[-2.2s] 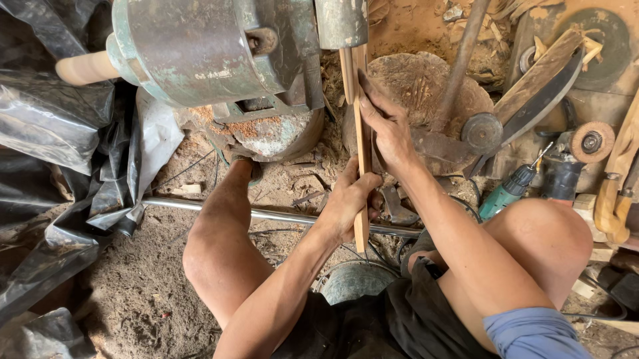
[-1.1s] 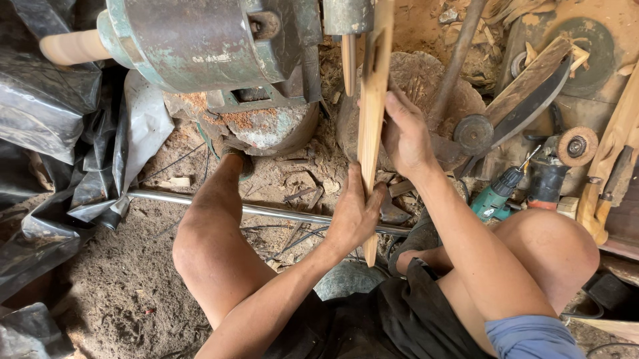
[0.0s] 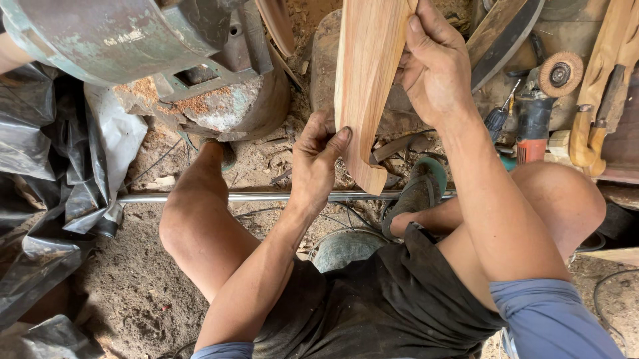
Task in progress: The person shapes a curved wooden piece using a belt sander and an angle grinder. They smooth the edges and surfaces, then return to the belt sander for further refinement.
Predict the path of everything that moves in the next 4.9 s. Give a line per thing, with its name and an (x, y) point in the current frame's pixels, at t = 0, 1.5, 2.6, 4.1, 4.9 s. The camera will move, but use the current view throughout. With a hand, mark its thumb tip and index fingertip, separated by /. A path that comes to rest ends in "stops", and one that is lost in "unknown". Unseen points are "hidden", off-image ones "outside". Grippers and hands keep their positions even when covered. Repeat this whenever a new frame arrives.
curved wooden knife sheath: (371, 35) outside (295, 9) (391, 18) (375, 21)
left hand: (348, 133)/(343, 106) (323, 81)/(320, 70) (316, 92)/(314, 86) (366, 164)/(342, 120) (386, 164)/(374, 139)
right hand: (416, 24)/outside outside outside outside outside

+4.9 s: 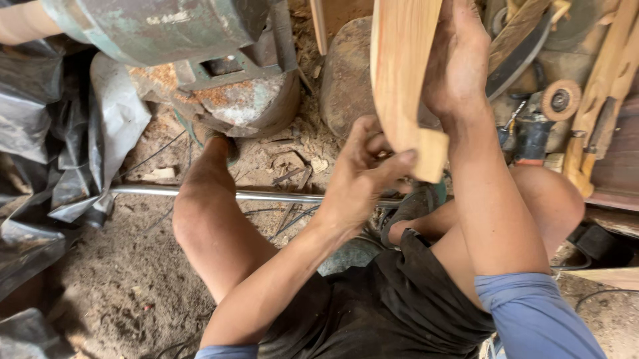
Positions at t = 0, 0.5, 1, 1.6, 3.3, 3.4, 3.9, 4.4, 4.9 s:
curved wooden knife sheath: (407, 20) outside outside (319, 70) (421, 91) (412, 100) (376, 113) (356, 120) (348, 120)
left hand: (407, 160)/(396, 135) (406, 152)/(400, 134) (403, 139)/(403, 114) (367, 121)/(373, 115) (353, 162)/(341, 135) (369, 175)/(339, 128) (386, 184)/(351, 129) (375, 184)/(345, 139) (370, 184)/(358, 144)
right hand: outside outside outside (410, 59)/(389, 39) outside outside (398, 39)/(389, 18) (355, 61)/(347, 28) (343, 64)/(336, 34)

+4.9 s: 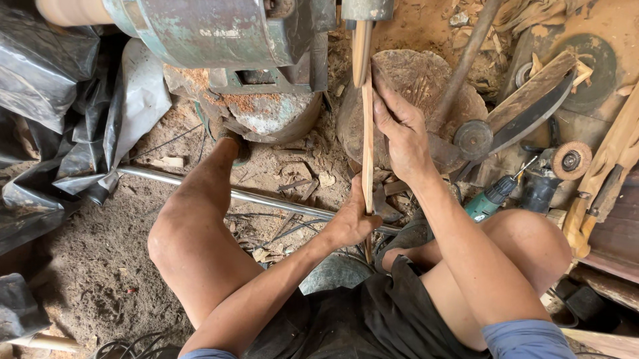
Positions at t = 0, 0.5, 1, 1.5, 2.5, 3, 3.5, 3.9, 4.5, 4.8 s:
curved wooden knife sheath: (367, 155) (370, 148) (370, 151) (388, 155) (374, 137) (372, 145) (371, 187) (374, 154) (373, 131) (385, 156)
left hand: (376, 219)/(370, 176) (382, 211)/(378, 178) (381, 222)/(374, 183) (383, 225)/(365, 186) (392, 159)/(371, 144) (391, 175)/(376, 160) (392, 237)/(375, 190) (398, 196)/(383, 159) (395, 164)/(388, 143) (414, 202)/(375, 160)
right hand: (377, 105)/(374, 73) (378, 72)/(374, 44) (381, 81)/(378, 52) (420, 97)/(413, 65) (384, 37)/(366, 32) (383, 48)/(373, 33) (382, 99)/(377, 69) (381, 53)/(376, 31) (383, 33)/(365, 33) (408, 74)/(384, 77)

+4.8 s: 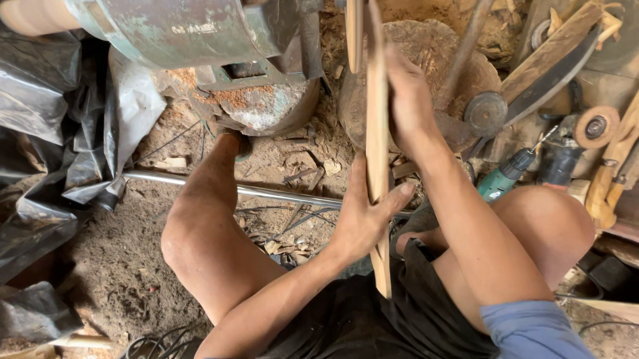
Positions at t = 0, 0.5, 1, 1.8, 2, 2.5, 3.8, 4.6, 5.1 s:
curved wooden knife sheath: (377, 145) (387, 90) (364, 46) (366, 36) (364, 42) (373, 49) (363, 71) (365, 113) (368, 142)
left hand: (410, 192)/(368, 150) (415, 195)/(387, 158) (395, 122)/(377, 104) (397, 109)/(382, 93) (394, 128)/(380, 108) (404, 134)/(388, 116) (391, 167)/(369, 143) (394, 219)/(376, 183) (397, 248)/(371, 197)
right hand: (395, 55)/(371, 60) (411, 42)/(381, 51) outside/(356, 22) outside/(354, 4) outside/(354, 16) outside/(360, 24) (373, 20)/(359, 53) (372, 69)/(356, 61) (374, 99)/(358, 77)

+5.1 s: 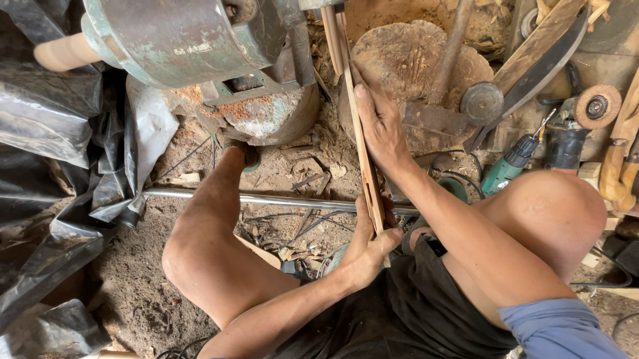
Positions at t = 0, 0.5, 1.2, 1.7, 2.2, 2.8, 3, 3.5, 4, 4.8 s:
curved wooden knife sheath: (360, 135) (395, 113) (422, 110) (418, 114) (411, 115) (414, 114) (413, 111) (429, 114) (428, 113) (437, 113)
left hand: (397, 234)/(370, 189) (393, 227)/(350, 183) (377, 187)/(371, 164) (380, 178)/(388, 159) (376, 179)/(392, 150) (390, 175)/(405, 139) (404, 174)/(412, 133) (441, 179)/(431, 134) (414, 170)/(423, 133) (431, 165)/(431, 119)
right hand: (360, 92)/(346, 75) (400, 133)/(393, 109) (423, 135)/(418, 109) (434, 110)/(425, 86) (431, 99)/(416, 92) (435, 97)/(414, 97) (438, 95)/(415, 101) (431, 102)/(410, 106) (453, 92)/(426, 99) (451, 98)/(418, 113)

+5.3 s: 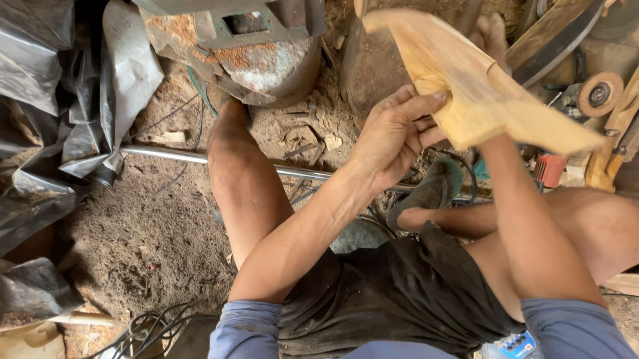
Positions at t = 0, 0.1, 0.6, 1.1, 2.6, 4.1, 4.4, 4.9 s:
curved wooden knife sheath: (449, 65) (465, 74) outside outside outside (462, 17) (465, 13) outside
left hand: (438, 95)/(444, 91) (445, 90)/(454, 89) (420, 107)/(396, 85) (398, 44)/(386, 40) (372, 66)/(373, 68) (398, 130)/(397, 105) (390, 113)/(395, 89) (399, 111)/(398, 90)
right hand: (444, 48)/(433, 43) (420, 59)/(425, 40) outside outside outside outside (500, 5)/outside (507, 12)/(483, 7)

